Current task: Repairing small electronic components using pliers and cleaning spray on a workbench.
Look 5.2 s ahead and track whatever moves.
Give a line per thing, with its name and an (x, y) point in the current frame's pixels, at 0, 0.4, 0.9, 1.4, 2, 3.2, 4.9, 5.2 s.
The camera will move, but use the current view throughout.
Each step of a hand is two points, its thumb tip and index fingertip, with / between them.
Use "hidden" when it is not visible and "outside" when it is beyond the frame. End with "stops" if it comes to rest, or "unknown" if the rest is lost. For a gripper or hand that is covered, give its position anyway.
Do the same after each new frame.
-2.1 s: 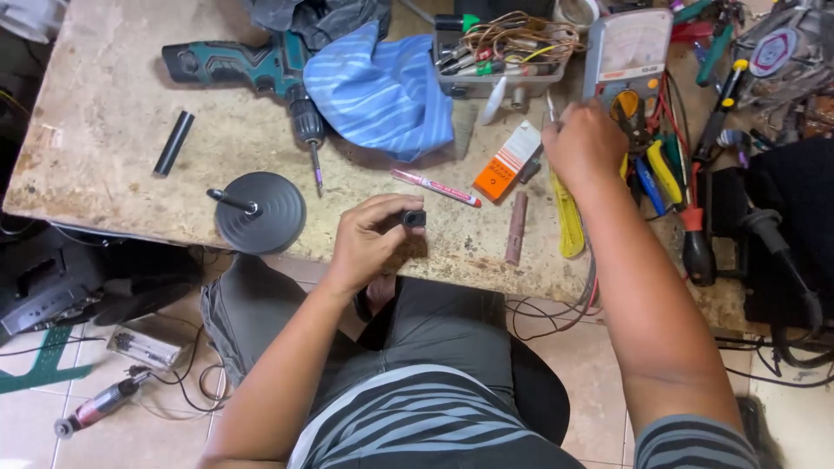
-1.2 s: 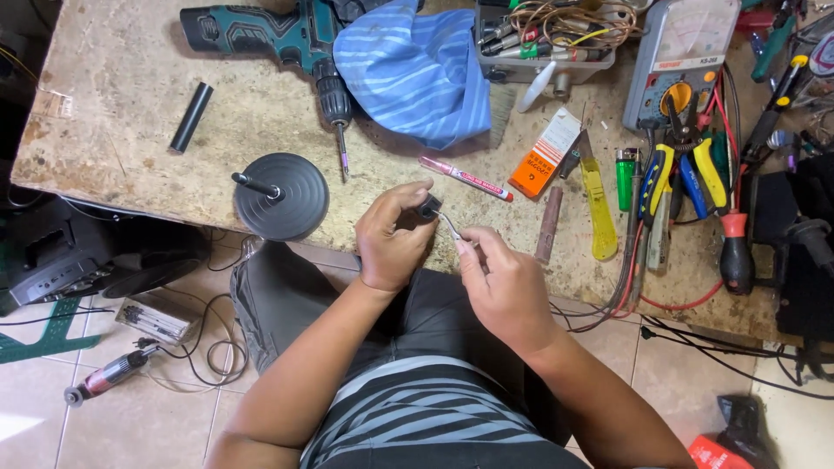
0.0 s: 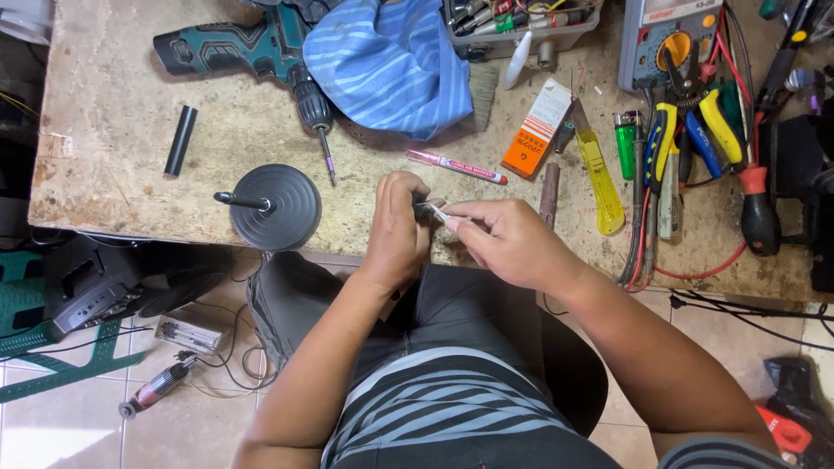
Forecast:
metal tweezers: (446, 218) (452, 207) (443, 203) (429, 220) (466, 216) (469, 208) (470, 197) (470, 197)
dark gray cylindrical plastic housing: (421, 207) (422, 198) (408, 200) (407, 212) (375, 179) stops
small black connector insert with metal pins: hidden hidden (411, 205) (407, 221) (439, 215) (416, 215) (370, 216) (385, 215)
blue striped cloth: (388, 65) (388, 65) (388, 65) (388, 65) (388, 65) (388, 65) (747, 31) (704, 70)
left hand: (438, 200)/(424, 196) (428, 190)/(419, 177) (430, 196)/(413, 176) (435, 236)/(406, 164) (436, 218)/(433, 196) (414, 223)/(413, 198) (365, 219)/(365, 203) (380, 216)/(381, 200)
right hand: (459, 224)/(439, 214) (462, 214)/(443, 204) (414, 218)/(427, 201) (410, 230)/(414, 206) (434, 225)/(440, 202) (464, 211)/(465, 197) outside (646, 111)/(654, 82)

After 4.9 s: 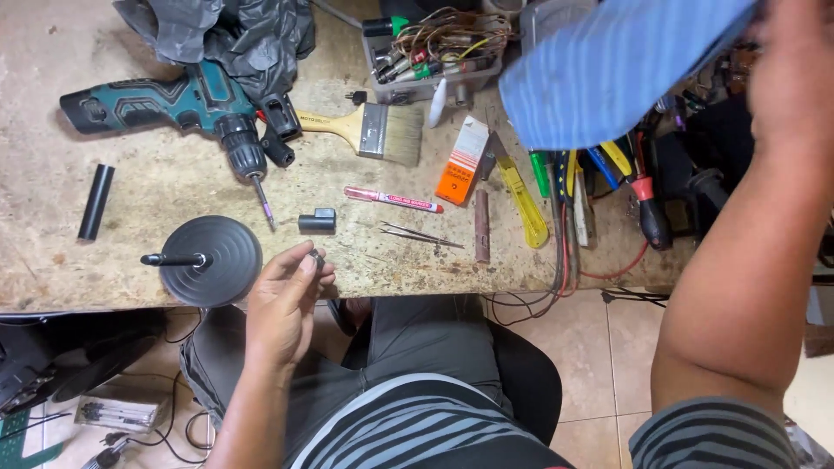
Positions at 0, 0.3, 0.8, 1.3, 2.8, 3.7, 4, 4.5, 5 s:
small black connector insert with metal pins: (317, 258) (332, 255) (338, 261) (340, 259) (329, 257) (334, 258) (342, 261) (345, 261) (348, 265)
blue striped cloth: (619, 72) (592, 105) (583, 117) stops
red and pink marker pen: (394, 199) (394, 199) (389, 205) (380, 225) stops
small black plastic plug piece: (357, 96) (357, 96) (357, 96) (357, 96) (327, 96) (347, 248) (339, 261) (342, 264) (348, 266)
left hand: (311, 263)/(310, 246) (327, 258)/(326, 242) (332, 265)/(331, 247) (334, 261)/(337, 244) (323, 264)/(328, 241) (328, 260)/(332, 241) (334, 262)/(335, 244) (338, 264)/(338, 245) (341, 266)/(340, 247)
right hand: (750, 50)/(755, 12) (551, 143)/(553, 119) (403, 224)/(401, 205) (364, 158)/(361, 124) (322, 106)/(328, 96) (344, 257)/(338, 238) (340, 264)/(332, 252) (339, 267)/(336, 263) (348, 269)/(344, 256)

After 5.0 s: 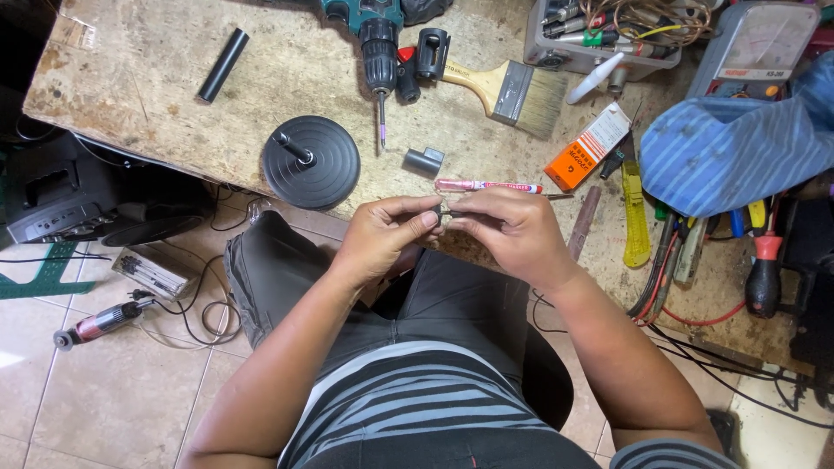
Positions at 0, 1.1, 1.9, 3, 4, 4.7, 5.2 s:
small black connector insert with metal pins: (439, 215) (438, 217) (441, 229) (441, 228) (442, 232) (438, 225) (439, 223)
small black plastic plug piece: (452, 215) (457, 218) (451, 230) (459, 231) (455, 235) (450, 227) (460, 225)
left hand: (434, 213)/(435, 195) (435, 215)/(436, 194) (452, 237)/(447, 210) (449, 237)/(448, 211) (449, 244)/(441, 210) (445, 234)/(442, 212) (442, 232)/(441, 211)
right hand: (451, 218)/(451, 204) (451, 233)/(451, 203) (458, 212)/(449, 229) (457, 232)/(454, 217) (461, 230)/(452, 218) (457, 216)/(450, 246) (448, 235)/(457, 205)

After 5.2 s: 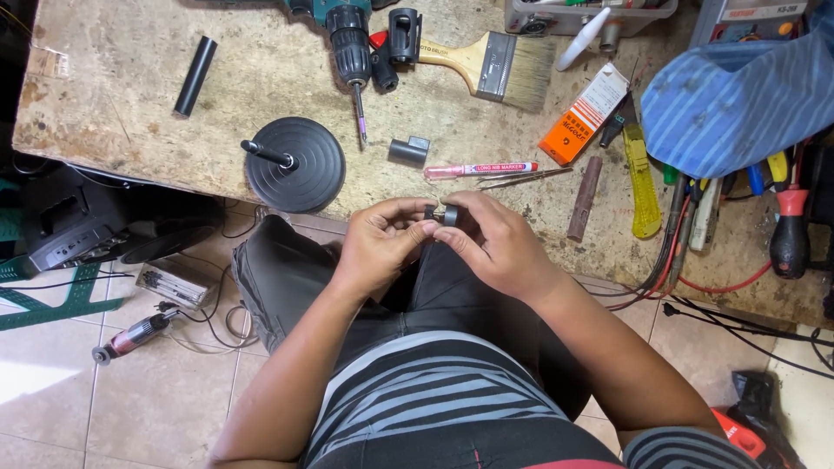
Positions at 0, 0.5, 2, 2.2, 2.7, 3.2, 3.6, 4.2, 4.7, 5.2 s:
right hand: (438, 227)/(445, 194) (438, 227)/(437, 194) (431, 229)/(435, 207) (433, 228)/(440, 209) (437, 222)/(437, 214) (451, 212)/(439, 208) stops

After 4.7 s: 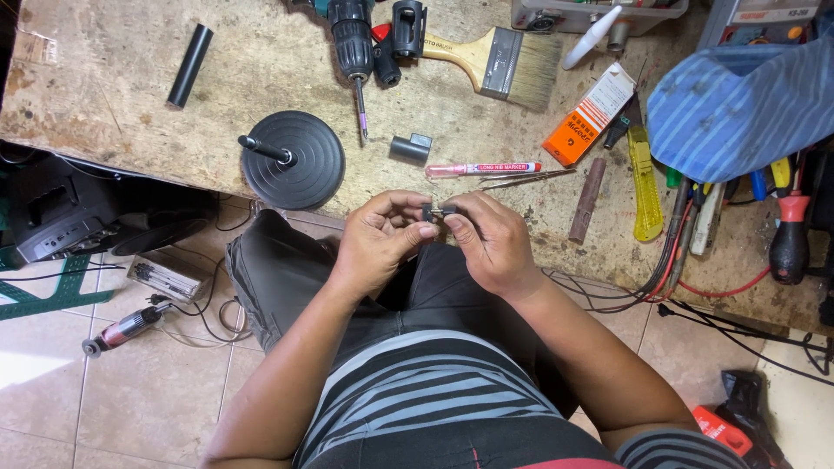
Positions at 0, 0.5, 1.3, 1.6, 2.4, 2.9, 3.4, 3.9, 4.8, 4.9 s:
small black connector insert with metal pins: (427, 212) (428, 213) (431, 228) (432, 226) (450, 224) (447, 217) (443, 210) (441, 204) (444, 211) (444, 217)
small black plastic plug piece: (448, 210) (449, 210) (440, 229) (442, 229) (465, 225) (464, 225) (456, 218) (455, 214) (464, 198) (463, 203)
left hand: (434, 225)/(425, 197) (434, 224)/(425, 196) (438, 226)/(445, 217) (438, 228)/(446, 211) (454, 235)/(458, 208) (448, 227)/(446, 194) (445, 216)/(445, 194) (441, 209)/(444, 193) (446, 220)/(445, 195) (445, 225)/(448, 202)
right hand: (454, 212)/(440, 209) (451, 213)/(439, 208) (442, 232)/(444, 259) (443, 231)/(434, 244) (476, 209)/(457, 251) (455, 230)/(457, 212) (438, 226)/(450, 201) (442, 217)/(442, 199) (464, 203)/(452, 188) (463, 207)/(451, 191)

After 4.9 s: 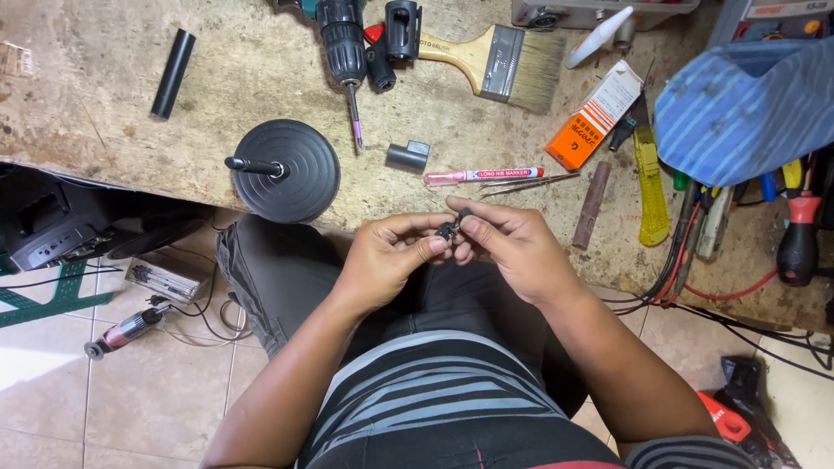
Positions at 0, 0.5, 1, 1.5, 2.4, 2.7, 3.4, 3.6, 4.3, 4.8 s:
small black connector insert with metal pins: (444, 231) (438, 237) (442, 245) (447, 252) (439, 248) (436, 250) (432, 272) (436, 268) (439, 290) (438, 282)
small black plastic plug piece: (464, 215) (465, 231) (468, 251) (464, 257) (455, 265) (453, 270) (449, 283) (451, 281) (458, 294) (453, 275)
left hand: (446, 239)/(448, 214) (441, 251)/(438, 220) (449, 256)/(440, 223) (453, 265)/(447, 231) (436, 253)/(436, 232) (434, 248)/(438, 237) (429, 270)/(435, 262) (431, 267)/(438, 257) (440, 294)/(447, 282) (442, 291)/(441, 269)
right hand: (464, 219)/(451, 202) (462, 239)/(456, 215) (464, 254)/(458, 233) (463, 259)/(457, 246) (454, 268)/(454, 257) (453, 271)/(448, 264) (447, 286)/(440, 269) (449, 287)/(448, 265) (454, 309)/(461, 299) (464, 264)/(451, 302)

